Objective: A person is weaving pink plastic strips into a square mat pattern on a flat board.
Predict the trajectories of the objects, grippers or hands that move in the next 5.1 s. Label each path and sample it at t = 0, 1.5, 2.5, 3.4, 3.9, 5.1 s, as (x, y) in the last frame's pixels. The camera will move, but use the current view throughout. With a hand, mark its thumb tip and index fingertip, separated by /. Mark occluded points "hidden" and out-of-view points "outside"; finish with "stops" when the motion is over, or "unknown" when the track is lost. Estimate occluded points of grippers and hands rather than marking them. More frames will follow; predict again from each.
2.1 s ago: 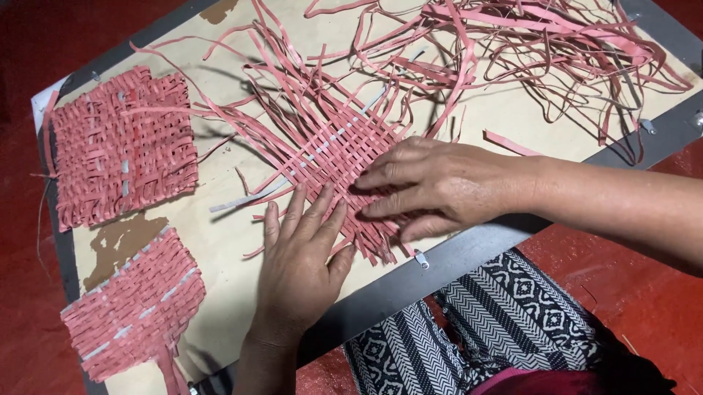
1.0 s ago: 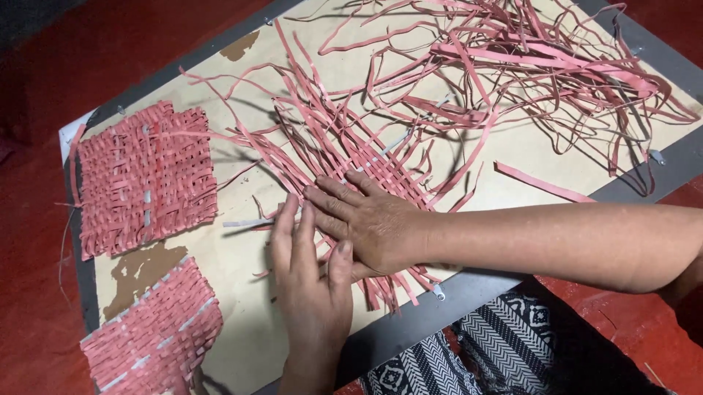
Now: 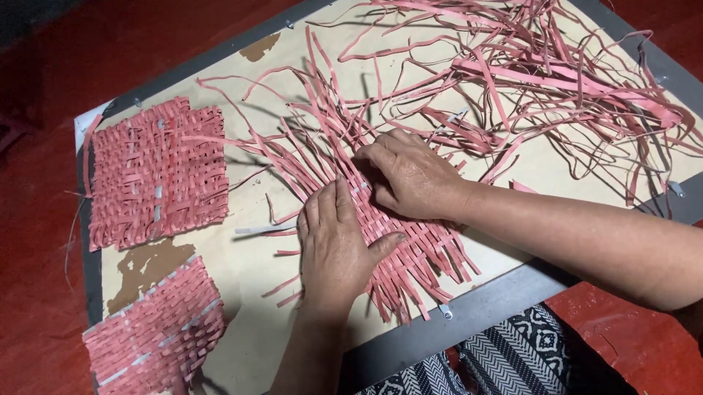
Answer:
partly woven pink mat with loose ends: (384, 225) (381, 230) (376, 229) (383, 230) (375, 221) (371, 240)
left hand: (402, 241)/(339, 182) (382, 241)/(340, 193) (420, 347)/(387, 299) (404, 344)/(385, 327) (346, 267)/(321, 230) (332, 266)/(320, 234)
right hand: (383, 187)/(362, 157) (383, 187)/(374, 174) (467, 352)/(405, 281) outside (428, 266)/(414, 241) (372, 233)/(364, 209)

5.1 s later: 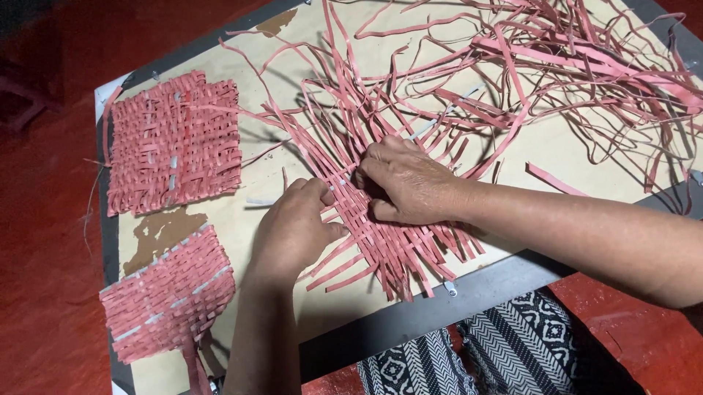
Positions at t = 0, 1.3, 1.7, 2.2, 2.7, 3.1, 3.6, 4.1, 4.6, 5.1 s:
partly woven pink mat with loose ends: (379, 214) (392, 200) (393, 205) (380, 209) (391, 202) (391, 203) (390, 203) (386, 202) (387, 199) (393, 199)
left hand: (340, 234)/(329, 203) (329, 222)/(321, 166) (353, 204)/(346, 186) (342, 230)/(320, 189) (374, 190)/(349, 173) (382, 188)/(345, 173) (380, 189)/(317, 160) (333, 180)/(325, 171) (355, 173)/(342, 154) (379, 172)/(345, 161)
right hand: (380, 205)/(373, 182) (374, 196)/(376, 154) (380, 196)/(389, 172) (387, 192)/(372, 148) (398, 167)/(391, 147) (398, 167)/(387, 147) (399, 166)/(382, 134) (395, 165)/(377, 140) (394, 168)/(383, 138) (398, 164)/(386, 133)

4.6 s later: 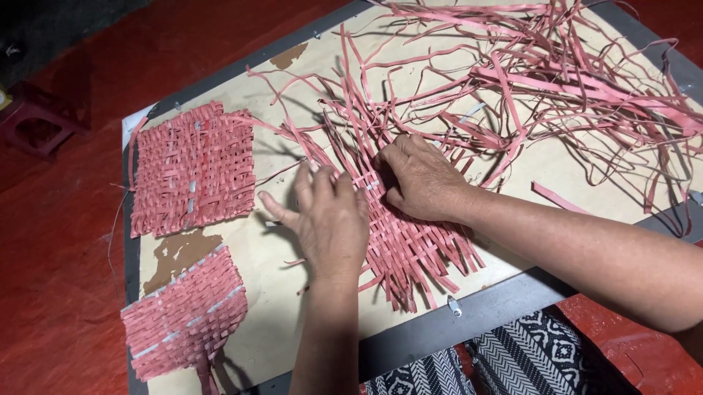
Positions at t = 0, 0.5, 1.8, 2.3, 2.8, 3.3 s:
partly woven pink mat with loose ends: (390, 223) (396, 222) (390, 225) (392, 225) (398, 215) (398, 211)
tangled bunch of loose pink strips: (560, 80) (560, 80) (560, 80) (560, 80) (560, 80) (590, 78)
left hand: (358, 199)/(346, 181) (382, 197)/(349, 187) (345, 218)/(338, 201) (340, 218)/(340, 202) (340, 221)/(341, 204) (338, 223)/(339, 205)
right hand: (396, 193)/(386, 164) (401, 189)/(388, 160) (402, 192)/(386, 166) (399, 190)/(386, 172) (472, 162)/(455, 127) (594, 55)/(576, 46)

